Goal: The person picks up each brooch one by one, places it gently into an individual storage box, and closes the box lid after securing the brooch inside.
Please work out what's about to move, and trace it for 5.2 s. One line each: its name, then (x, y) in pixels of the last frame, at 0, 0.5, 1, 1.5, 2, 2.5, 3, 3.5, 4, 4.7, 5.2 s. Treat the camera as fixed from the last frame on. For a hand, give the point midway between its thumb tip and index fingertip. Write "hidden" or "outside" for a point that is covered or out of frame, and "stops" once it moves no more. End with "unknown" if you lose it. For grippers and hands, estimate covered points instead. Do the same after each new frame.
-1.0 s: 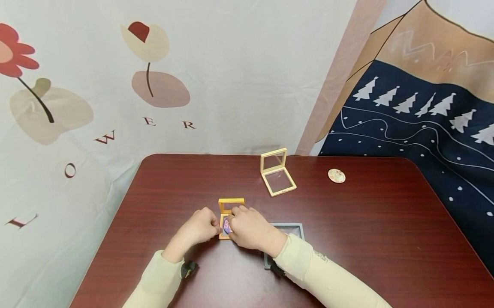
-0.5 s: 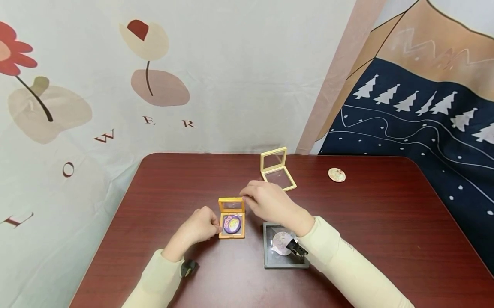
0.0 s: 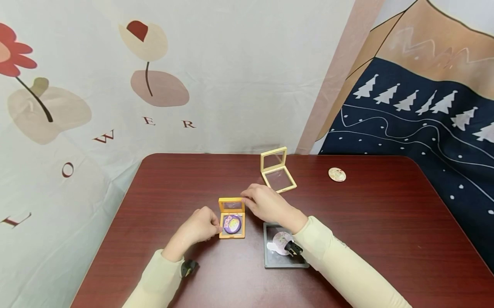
right hand: (234, 199) (232, 209) (231, 222) (234, 232) (234, 236) (235, 237) (235, 238) (238, 238) (237, 236) (257, 206) (292, 189)

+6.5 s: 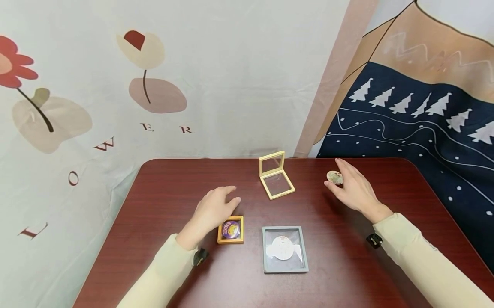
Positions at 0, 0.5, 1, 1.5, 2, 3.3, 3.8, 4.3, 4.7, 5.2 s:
pale yellow display box: (276, 179) (276, 179) (276, 179) (276, 179) (276, 178) (278, 186) (279, 188) (279, 192) (280, 193) (280, 196)
round cream patterned brooch: (335, 177) (335, 177) (334, 177) (333, 176) (333, 177) (333, 172) (326, 170) (315, 174) (304, 182) (292, 189)
left hand: (231, 194) (247, 177) (256, 185) (257, 192) (258, 192) (262, 199) (260, 202) (260, 204) stops
right hand: (325, 171) (327, 171) (326, 176) (326, 176) (326, 177) (325, 170) (317, 169) (306, 173) (294, 180) (283, 188)

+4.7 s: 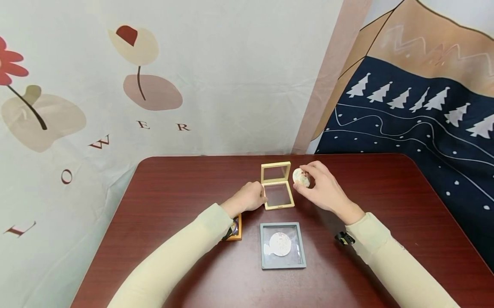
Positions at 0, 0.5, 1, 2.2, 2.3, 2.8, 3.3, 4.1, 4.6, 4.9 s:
round cream patterned brooch: (301, 178) (290, 185) (282, 193) (276, 198) stops
right hand: (291, 177) (280, 184) (273, 192) (267, 200) (267, 199) (271, 195) (287, 170) (282, 169) (283, 173) (283, 179)

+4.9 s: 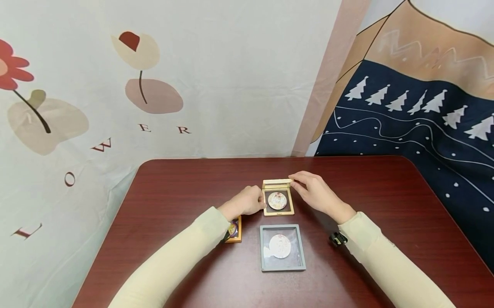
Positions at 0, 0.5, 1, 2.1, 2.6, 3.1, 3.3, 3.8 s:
right hand: (283, 181) (284, 193) (283, 202) (284, 212) (286, 213) stops

